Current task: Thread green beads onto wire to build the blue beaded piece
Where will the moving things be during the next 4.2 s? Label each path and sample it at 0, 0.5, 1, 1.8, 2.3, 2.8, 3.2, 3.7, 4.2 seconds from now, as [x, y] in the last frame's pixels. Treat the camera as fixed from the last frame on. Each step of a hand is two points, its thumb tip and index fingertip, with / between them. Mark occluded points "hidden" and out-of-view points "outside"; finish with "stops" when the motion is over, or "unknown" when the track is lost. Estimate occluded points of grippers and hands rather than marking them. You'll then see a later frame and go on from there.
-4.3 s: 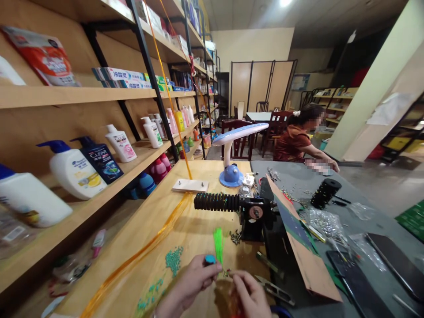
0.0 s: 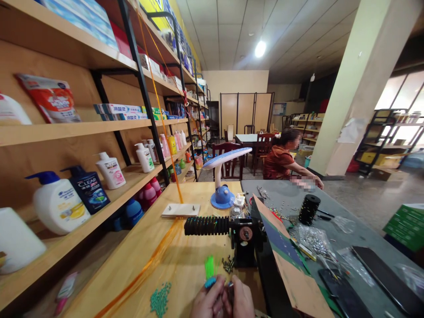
blue beaded piece: [210, 283] [210, 285] [212, 290] [203, 296] [203, 296] [202, 295] outside outside outside
dark green lighter: [231, 288] hidden hidden [261, 292] stops
left hand: [221, 277]/[221, 292] [227, 274]/[220, 295] [226, 283]/[220, 292] [220, 289]/[214, 300] unknown
right hand: [228, 279]/[222, 293] [238, 272]/[231, 295] [251, 291]/[248, 284] [222, 303]/[223, 299] [222, 299]/[220, 300] [223, 301]/[222, 306] outside outside outside

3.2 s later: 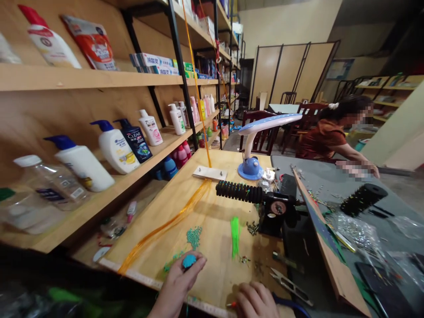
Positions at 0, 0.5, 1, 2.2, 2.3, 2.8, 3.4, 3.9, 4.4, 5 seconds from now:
blue beaded piece: [189, 261] [181, 277] [178, 278] [204, 265] [207, 262] [211, 266] [212, 253] stops
orange pointed tool: [234, 305] [250, 290] [250, 290] hidden hidden hidden hidden hidden hidden hidden
left hand: [206, 255]/[201, 266] [196, 271]/[194, 280] [195, 272]/[193, 281] [216, 264]/[216, 274] [218, 262]/[218, 271] [226, 265]/[225, 273] [223, 253]/[224, 261] stops
right hand: [242, 297]/[238, 292] [218, 314]/[209, 304] [220, 309]/[214, 313] [231, 268]/[230, 256] [231, 267]/[231, 255] [232, 266]/[231, 248] [225, 262]/[227, 272] [225, 260]/[227, 272] stops

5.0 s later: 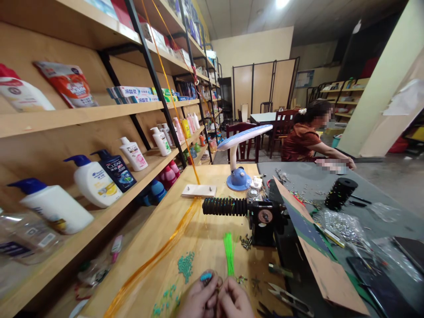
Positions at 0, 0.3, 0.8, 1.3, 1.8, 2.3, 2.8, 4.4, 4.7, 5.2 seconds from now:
left hand: [217, 276]/[218, 287] [217, 276]/[218, 288] [216, 277]/[218, 288] [217, 275]/[218, 287] [217, 276]/[218, 288] [217, 276]/[217, 288] [217, 276]/[219, 286] [217, 276]/[216, 276] stops

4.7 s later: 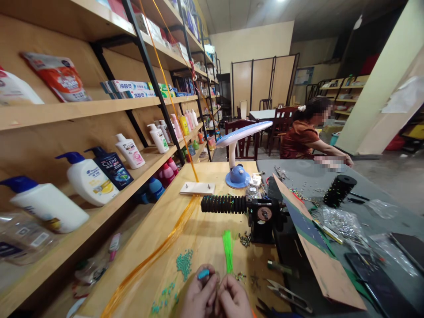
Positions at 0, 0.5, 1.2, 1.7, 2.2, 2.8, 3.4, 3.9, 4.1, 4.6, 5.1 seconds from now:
blue beaded piece: [203, 274] [203, 275] [200, 273] [197, 267] [195, 264] [192, 260] [194, 262] [193, 260] [195, 261] [198, 262] [197, 257]
left hand: [216, 274]/[215, 274] [216, 274]/[215, 274] [215, 271]/[211, 270] [211, 263]/[207, 263] [208, 258]/[204, 261] [205, 256]/[202, 260] [204, 256]/[202, 260] [206, 254]/[203, 259] [206, 255]/[204, 258] [206, 257]/[206, 260] [207, 252]/[204, 255]
right hand: [212, 284]/[220, 297] [213, 283]/[220, 296] [217, 279]/[217, 290] [214, 273]/[215, 281] [209, 269]/[211, 279] [203, 272]/[208, 273] [205, 268]/[209, 275] [207, 268]/[208, 270] [208, 267]/[210, 275] [208, 265]/[210, 270] [213, 269]/[209, 263]

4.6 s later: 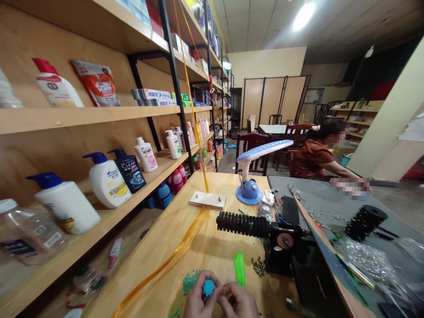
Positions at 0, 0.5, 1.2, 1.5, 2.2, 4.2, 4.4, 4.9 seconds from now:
blue beaded piece: [208, 288] [207, 282] [210, 285] [208, 280] [206, 276] [220, 304] [225, 301] outside
left hand: [218, 284]/[217, 287] [219, 278]/[215, 281] [219, 280]/[218, 284] [220, 276]/[216, 280] [216, 272]/[213, 275] [213, 302]/[227, 303] [231, 301]/[237, 297] outside
right hand: [217, 292]/[218, 299] [222, 299]/[218, 290] [220, 294]/[217, 295] [223, 294]/[218, 289] [219, 289]/[215, 287] [232, 266]/[232, 275] [242, 283]/[238, 284] outside/[256, 301]

